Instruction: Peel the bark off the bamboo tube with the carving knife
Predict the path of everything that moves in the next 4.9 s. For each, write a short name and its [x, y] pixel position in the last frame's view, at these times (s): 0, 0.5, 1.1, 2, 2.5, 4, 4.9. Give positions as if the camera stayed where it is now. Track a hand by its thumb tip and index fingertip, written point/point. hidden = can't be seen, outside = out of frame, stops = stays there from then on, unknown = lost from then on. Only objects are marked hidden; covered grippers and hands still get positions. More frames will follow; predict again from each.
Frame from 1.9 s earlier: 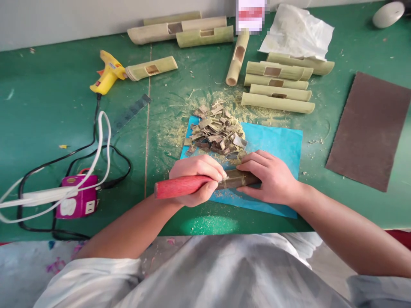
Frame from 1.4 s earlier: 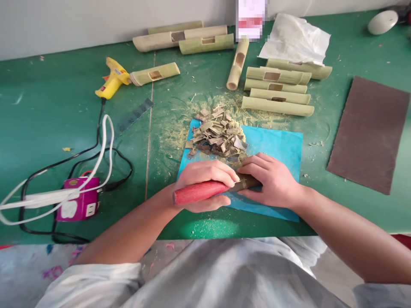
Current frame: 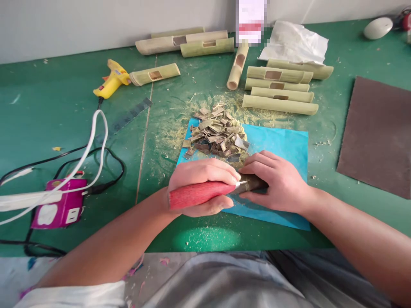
left hand: [240, 208]/[240, 188] [239, 201]/[239, 186] [243, 203]/[241, 189] [239, 197]/[234, 186] [241, 190]/[234, 180] [238, 192]/[238, 184] [239, 190]/[241, 192]

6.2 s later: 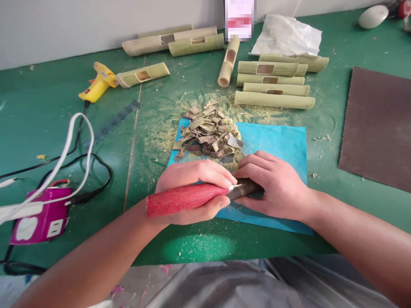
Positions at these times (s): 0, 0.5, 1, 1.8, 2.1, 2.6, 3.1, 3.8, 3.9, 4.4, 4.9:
red-handled carving knife: [189, 197] [159, 208] [183, 196] [191, 201] [189, 201] [162, 209] [176, 199] [171, 203] [165, 203] [154, 200] [159, 196]
left hand: [234, 198]/[232, 191] [206, 192]/[209, 196] [229, 194]/[227, 187] [235, 205]/[236, 194] [231, 198]/[234, 194] [214, 194]/[217, 202] [222, 191]/[225, 195] [221, 191]/[224, 198] [217, 190]/[218, 200] [209, 187]/[211, 199] [213, 186]/[216, 193]

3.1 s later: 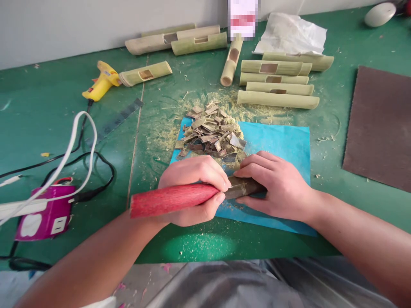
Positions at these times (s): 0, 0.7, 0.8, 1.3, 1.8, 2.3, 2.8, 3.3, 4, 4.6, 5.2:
red-handled carving knife: [179, 198] [174, 202] [168, 202] [157, 199] [162, 195] [168, 197] [160, 197] [161, 195] [170, 198] stops
left hand: [225, 191]/[228, 195] [224, 191]/[227, 197] [220, 190]/[221, 200] [212, 187]/[213, 198] [216, 186]/[219, 193] [221, 184]/[223, 193] [214, 184]/[215, 193] [215, 184]/[217, 195] [222, 186]/[224, 193] [221, 185]/[223, 194] [220, 184]/[221, 196]

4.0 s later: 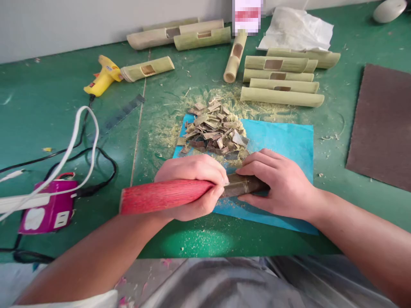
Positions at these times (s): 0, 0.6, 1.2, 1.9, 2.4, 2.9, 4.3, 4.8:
red-handled carving knife: [172, 194] [172, 194] [171, 194] [160, 198] [175, 192] [168, 194] [193, 198] [195, 194]
left hand: [225, 183]/[227, 190] [224, 182]/[226, 191] [223, 181]/[223, 193] [218, 184]/[218, 195] [230, 185]/[228, 191] [221, 182]/[221, 191] [241, 217]/[240, 193] [237, 206]/[241, 192]

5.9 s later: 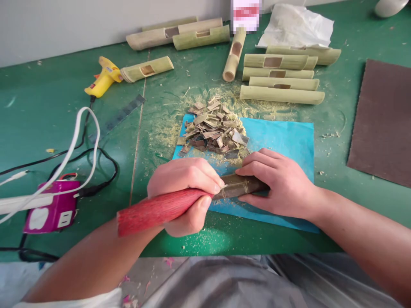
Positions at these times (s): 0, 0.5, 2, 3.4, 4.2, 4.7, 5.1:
red-handled carving knife: [170, 206] [176, 196] [158, 204] [189, 207] [197, 228] [187, 225] [169, 230]
dark bamboo tube with bark: [238, 185] [239, 185] [238, 185] [247, 187] [248, 185] [243, 185] [238, 185]
left hand: [215, 197]/[221, 201] [223, 191]/[225, 193] [219, 193]/[217, 199] [238, 213]/[237, 197] [243, 224]/[246, 206] [233, 203]/[239, 209] [221, 203]/[229, 209]

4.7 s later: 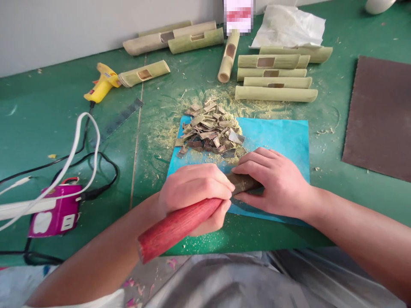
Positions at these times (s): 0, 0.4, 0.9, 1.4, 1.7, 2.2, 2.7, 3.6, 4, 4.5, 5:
red-handled carving knife: [185, 222] [168, 227] [170, 205] [74, 199] [70, 188] [79, 173] [108, 172] [131, 135] [142, 138] [136, 148] [141, 151]
dark bamboo tube with bark: [240, 183] [235, 183] [243, 181] [221, 186] [227, 181] [229, 183] [229, 182] [231, 182] [231, 184] [231, 182] [230, 178]
left hand: [230, 200]/[235, 205] [218, 201]/[225, 205] [227, 197]/[223, 191] [150, 186]/[169, 182] [139, 183]/[157, 186] [125, 161]/[148, 176] [155, 163]/[154, 166] [132, 157]/[164, 151] [154, 156]/[168, 158] [127, 178]/[168, 164] [136, 172]/[168, 163]
right hand: [235, 190]/[236, 178] [235, 191]/[235, 176] [246, 172]/[248, 163] [234, 191]/[230, 174] [242, 185]/[232, 168] [243, 185]/[232, 169] [241, 184]/[234, 169] [243, 184]/[236, 170] [244, 186]/[234, 172] [243, 185]/[232, 170] [241, 182]/[233, 166]

